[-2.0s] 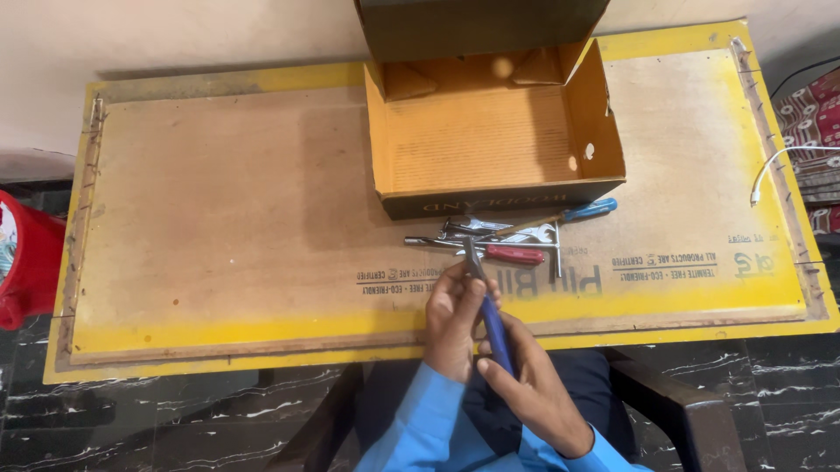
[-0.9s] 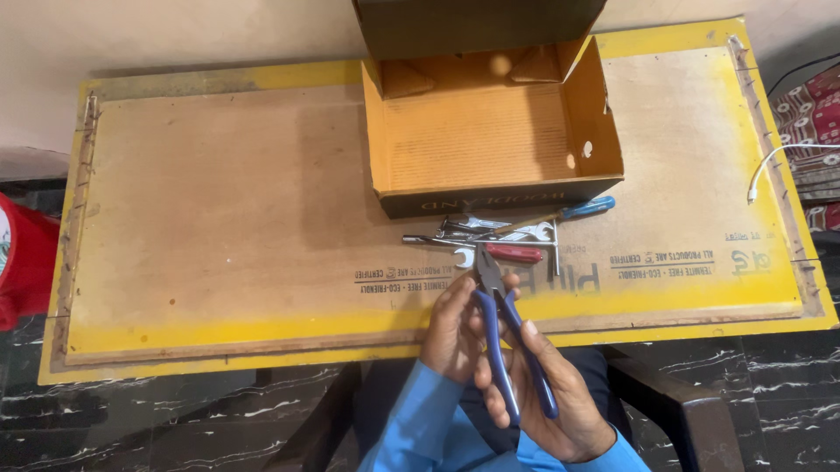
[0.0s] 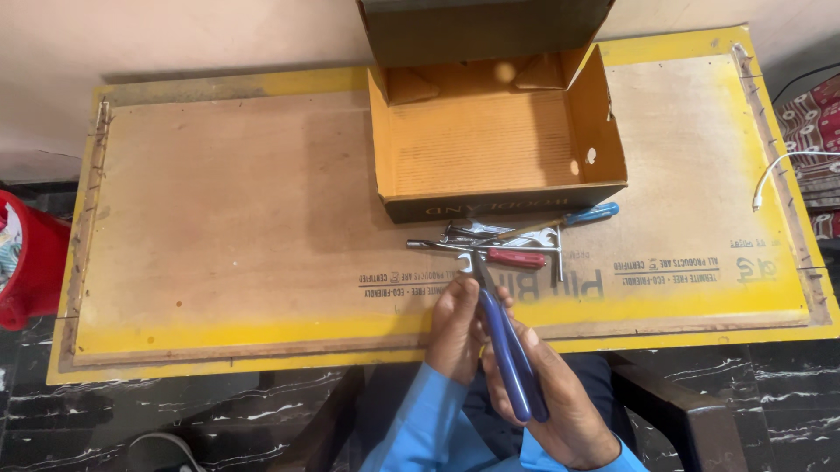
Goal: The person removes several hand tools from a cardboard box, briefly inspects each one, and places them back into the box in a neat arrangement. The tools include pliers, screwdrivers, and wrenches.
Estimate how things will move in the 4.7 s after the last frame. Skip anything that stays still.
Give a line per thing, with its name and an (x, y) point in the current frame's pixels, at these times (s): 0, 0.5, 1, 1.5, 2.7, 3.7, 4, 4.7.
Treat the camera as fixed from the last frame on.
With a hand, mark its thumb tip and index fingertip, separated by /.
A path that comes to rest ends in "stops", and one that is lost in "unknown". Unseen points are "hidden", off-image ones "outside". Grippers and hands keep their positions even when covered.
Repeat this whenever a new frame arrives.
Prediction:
blue-handled pliers: (504, 336) (507, 343) (523, 309) (506, 206) (408, 144) (401, 148) (401, 150) (408, 147)
left hand: (469, 283)/(485, 282) (496, 293)/(485, 276) (504, 278)/(498, 248) (467, 219)/(456, 189) (448, 211)/(445, 190) (445, 212)/(444, 191) (446, 212)/(445, 192) (453, 257)/(451, 239)
right hand: (538, 335)/(489, 322) (516, 348)/(487, 353) (543, 310)/(507, 327) (513, 202)/(486, 195) (395, 163)/(418, 149) (397, 199)/(420, 143) (401, 194)/(416, 143) (472, 168)/(472, 139)

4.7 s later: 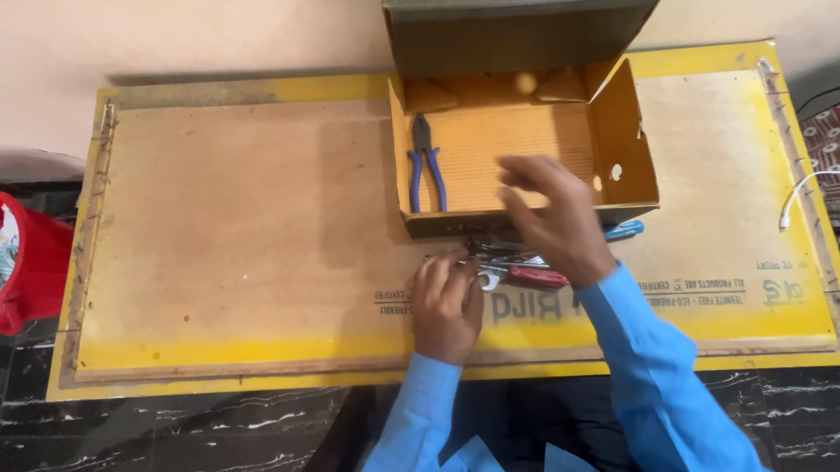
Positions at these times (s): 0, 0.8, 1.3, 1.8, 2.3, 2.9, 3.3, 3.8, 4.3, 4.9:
red-handled screwdriver: (516, 273) (516, 273) (516, 273) (516, 273) (517, 277) (518, 276) (522, 283) (524, 285) (509, 295) (505, 288)
blue-handled screwdriver with yellow shaft: (618, 232) (579, 241) (558, 242) (499, 237) stops
left hand: (478, 281)/(476, 262) (487, 294)/(461, 261) (488, 291)/(463, 263) (489, 291)/(462, 261) (488, 290)/(463, 260) (483, 290)/(460, 263) (477, 291)/(458, 266) (479, 288)/(458, 267) (478, 283)/(471, 276) (479, 296)/(452, 272)
right hand: (504, 191)/(504, 160) (619, 252)/(635, 221) (603, 255)/(612, 234) (568, 261)/(577, 247) (551, 293)/(551, 271) (556, 292)/(560, 276) (567, 293)/(561, 282) (580, 290)/(562, 295) (551, 314)/(543, 306) (540, 309)/(546, 290)

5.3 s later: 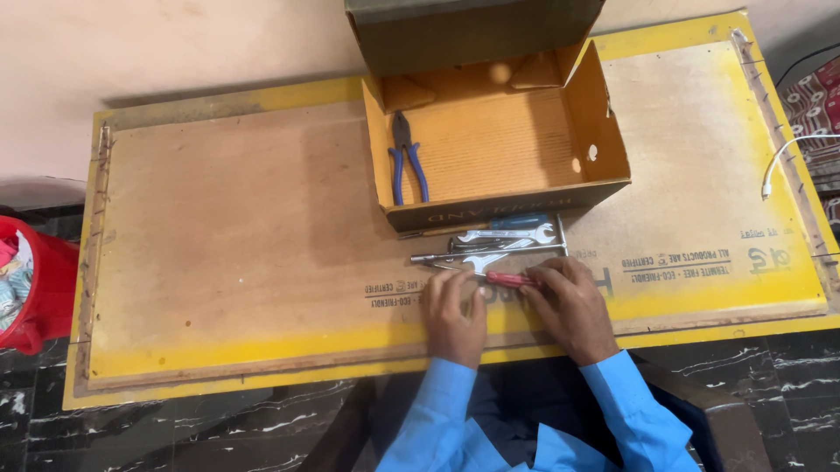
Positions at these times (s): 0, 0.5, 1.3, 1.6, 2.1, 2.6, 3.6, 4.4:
red-handled screwdriver: (490, 277) (491, 280) (493, 279) (506, 280) (481, 301) (504, 258) (438, 148) (425, 163)
left hand: (480, 291)/(470, 274) (481, 289)/(476, 274) (476, 288)/(467, 269) (452, 287)/(430, 274) (457, 277)/(467, 281) (473, 256)/(480, 244) (448, 213)/(438, 188) (444, 213)/(437, 188)
right hand: (526, 290)/(531, 274) (528, 288)/(528, 268) (535, 289)/(534, 272) (553, 293)/(545, 279) (514, 330)/(505, 307) (505, 287)/(498, 273) (434, 156)/(441, 153) (424, 179)/(433, 178)

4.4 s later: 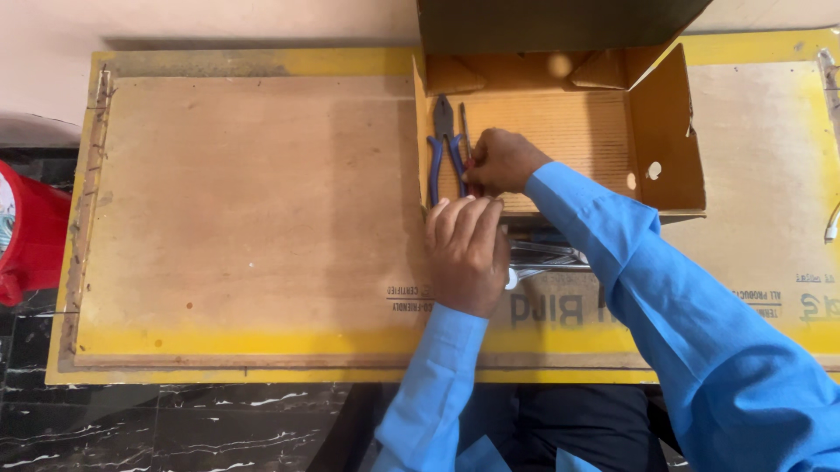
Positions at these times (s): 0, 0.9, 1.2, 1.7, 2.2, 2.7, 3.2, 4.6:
blue-handled screwdriver with yellow shaft: (521, 237) (521, 237) (521, 237) (521, 237) (521, 237) (516, 238) (507, 240) (522, 303)
left hand: (499, 228)/(497, 200) (506, 238)/(503, 202) (508, 276)/(512, 252) (541, 307)/(543, 282) (543, 304)/(543, 281) (542, 305)/(543, 282) (540, 306)/(543, 282) (516, 295)/(518, 282)
right hand: (468, 175)/(477, 174) (517, 193)/(523, 174) (585, 233)/(582, 221) (607, 278)/(611, 255) (599, 266)/(610, 242) (593, 265)/(600, 246) (579, 266)/(589, 246) (561, 364)/(566, 338)

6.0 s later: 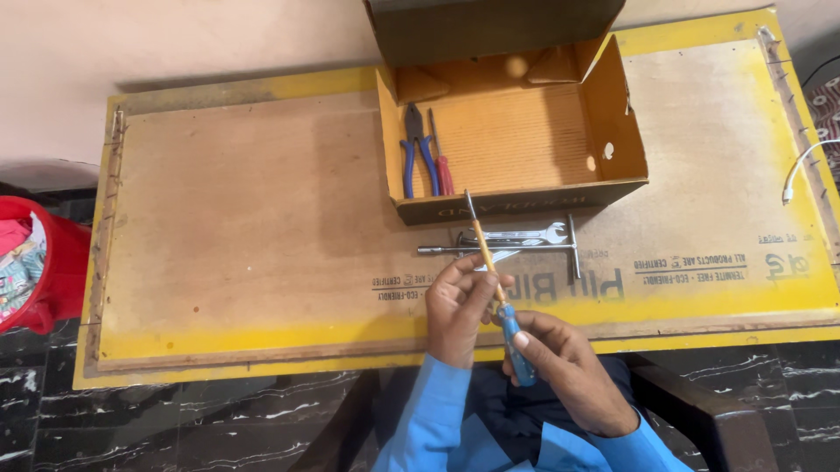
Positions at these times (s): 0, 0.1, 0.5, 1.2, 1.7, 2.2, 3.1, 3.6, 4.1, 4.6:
blue-handled screwdriver with yellow shaft: (497, 288) (495, 289) (504, 281) (480, 137) (462, 137) (449, 149) stops
left hand: (493, 276)/(491, 257) (490, 276)/(491, 258) (495, 269)/(497, 249) (466, 208)/(456, 184) (464, 209)/(458, 182) (462, 211)/(458, 184) (465, 212)/(458, 183) (465, 221)/(465, 191) (492, 268)/(455, 230) (488, 272)/(460, 234)
right hand: (515, 337)/(495, 327) (514, 339)/(498, 320) (518, 329)/(509, 300) (487, 149)/(484, 152) (462, 156)/(465, 150) (446, 174)/(463, 164) (459, 167)/(472, 147) (501, 181)/(499, 172) (539, 236)/(531, 221) (532, 255)/(532, 229)

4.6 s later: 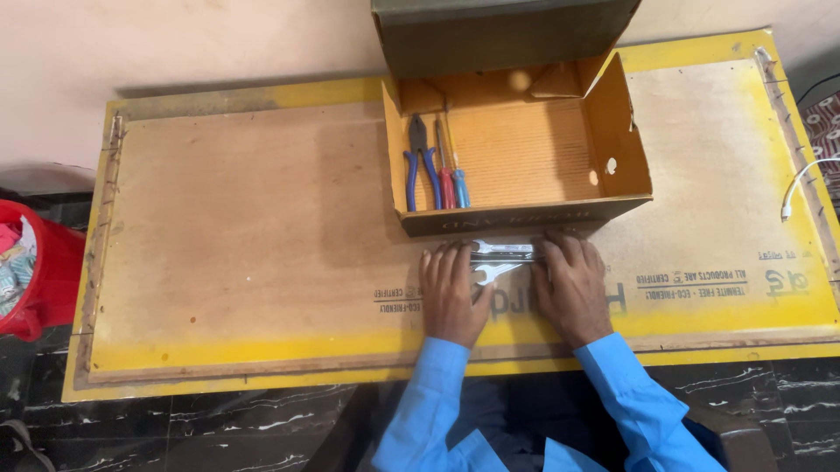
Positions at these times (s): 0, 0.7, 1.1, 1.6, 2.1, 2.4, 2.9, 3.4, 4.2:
metal T-handle socket wrench: (503, 261) (508, 262) (519, 267) (515, 275) (519, 275) (521, 277) (541, 277) (545, 250) (516, 254)
left hand: (495, 282)/(468, 244) (490, 283)/(459, 254) (487, 283)/(461, 253) (487, 284)/(462, 254) (484, 285)/(472, 263) (488, 284)/(481, 270) (499, 295)/(499, 279) (526, 293)/(530, 293) (534, 287)/(540, 287)
right hand: (540, 266)/(540, 240) (575, 265)/(572, 239) (593, 270)/(601, 230) (580, 269)/(585, 247) (585, 262)/(572, 262) (587, 265)/(573, 263) (650, 247)/(593, 251) (576, 294)/(561, 294) (534, 332)/(523, 309)

